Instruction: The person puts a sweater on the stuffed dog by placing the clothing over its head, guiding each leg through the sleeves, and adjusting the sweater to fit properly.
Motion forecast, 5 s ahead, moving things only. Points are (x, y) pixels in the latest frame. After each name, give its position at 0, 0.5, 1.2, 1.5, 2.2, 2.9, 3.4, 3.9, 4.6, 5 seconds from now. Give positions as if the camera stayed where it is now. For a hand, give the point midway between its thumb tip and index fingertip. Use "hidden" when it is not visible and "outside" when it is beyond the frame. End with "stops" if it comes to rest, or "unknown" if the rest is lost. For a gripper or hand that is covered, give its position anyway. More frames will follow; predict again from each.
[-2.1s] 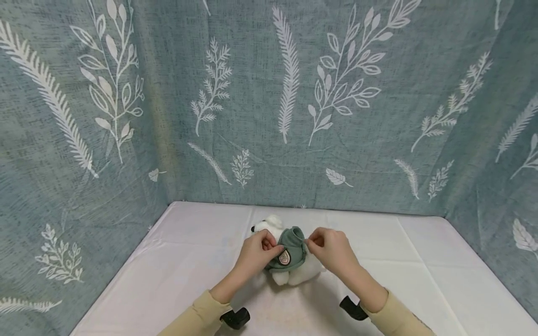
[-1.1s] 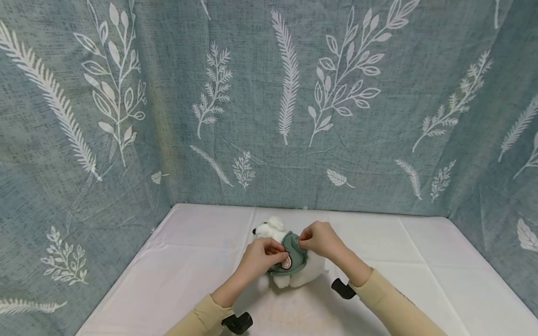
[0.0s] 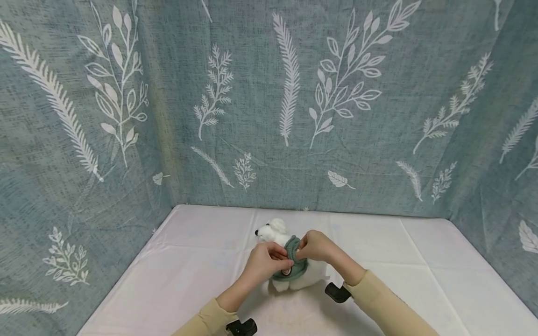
small green sweater: (293, 259) (295, 259) (293, 263) (290, 265) (291, 262) (290, 263) (282, 264) (281, 261) (282, 255) (282, 256)
left hand: (279, 256) (284, 258) (278, 273) (271, 275) (280, 259) (276, 258) (272, 251) (276, 241) (269, 233) (269, 242)

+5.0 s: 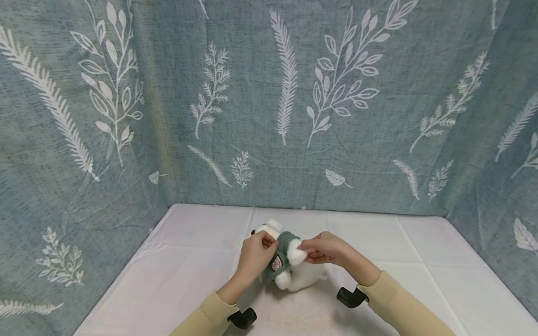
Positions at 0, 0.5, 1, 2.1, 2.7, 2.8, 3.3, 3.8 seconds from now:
white stuffed dog: (288, 258) (288, 258) (287, 257) (286, 243) (297, 258) stops
small green sweater: (280, 255) (278, 256) (278, 255) (285, 238) (299, 253) (301, 256) (301, 253) (298, 252)
left hand: (266, 241) (259, 245) (259, 265) (263, 234) (285, 242) (288, 244) (279, 232) (276, 239)
right hand: (290, 247) (289, 247) (285, 229) (291, 242) (295, 271) (296, 273) (304, 264) (294, 251)

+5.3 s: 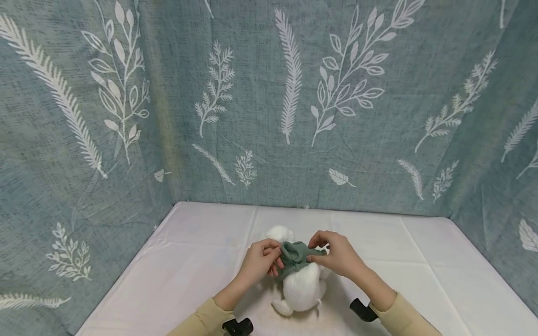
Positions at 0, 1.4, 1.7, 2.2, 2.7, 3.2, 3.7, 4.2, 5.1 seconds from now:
small green sweater: (294, 256) (294, 255) (297, 256) (300, 254) (301, 255) (305, 256) (305, 259) (303, 257) (306, 261)
left hand: (272, 248) (277, 249) (281, 250) (287, 251) (288, 253) (286, 252) (284, 249) (289, 253) (287, 252)
right hand: (296, 251) (296, 251) (296, 255) (295, 247) (293, 250) (303, 262) (307, 270) (300, 264) (302, 270)

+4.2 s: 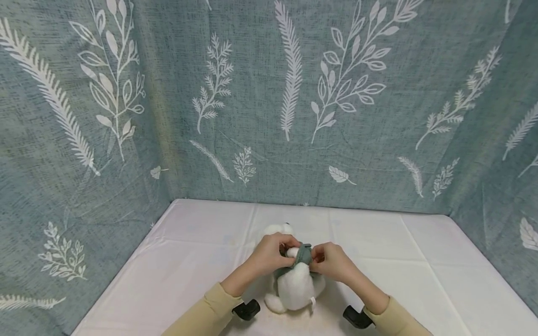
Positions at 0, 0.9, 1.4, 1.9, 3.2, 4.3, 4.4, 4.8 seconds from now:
white stuffed dog: (294, 270) (294, 270) (293, 271) (293, 271) (293, 271) (297, 268) (298, 266) (301, 253)
left hand: (288, 252) (286, 251) (287, 250) (281, 244) (284, 245) (276, 246) (278, 244) (282, 236)
right hand: (300, 262) (301, 269) (302, 271) (301, 274) (300, 258) (302, 255) (303, 253) (304, 241)

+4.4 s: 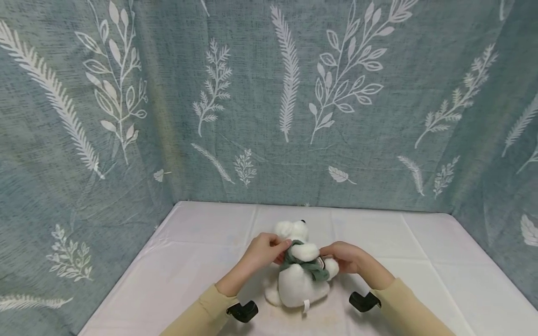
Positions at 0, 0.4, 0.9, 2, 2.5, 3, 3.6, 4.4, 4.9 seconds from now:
white stuffed dog: (298, 265) (301, 252) (302, 240) (304, 236) (298, 243) stops
small green sweater: (306, 264) (308, 260) (308, 252) (302, 255) (300, 262) (300, 262) (305, 263) (298, 253) (298, 253)
left hand: (279, 244) (282, 236) (282, 232) (276, 239) (273, 247) (264, 214) (286, 218) (270, 209) (280, 216)
right hand: (304, 253) (305, 241) (304, 233) (305, 244) (303, 251) (298, 221) (290, 215) (303, 237) (303, 251)

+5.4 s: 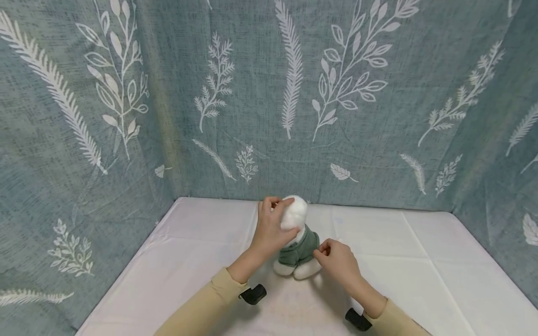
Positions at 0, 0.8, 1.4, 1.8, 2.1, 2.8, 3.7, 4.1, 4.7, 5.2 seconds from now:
small green sweater: (300, 249) (306, 251) (305, 249) (304, 251) (305, 251) (306, 252) (306, 255) stops
right hand: (305, 251) (317, 259) (311, 233) (306, 233) (310, 236) (310, 235) (302, 235) stops

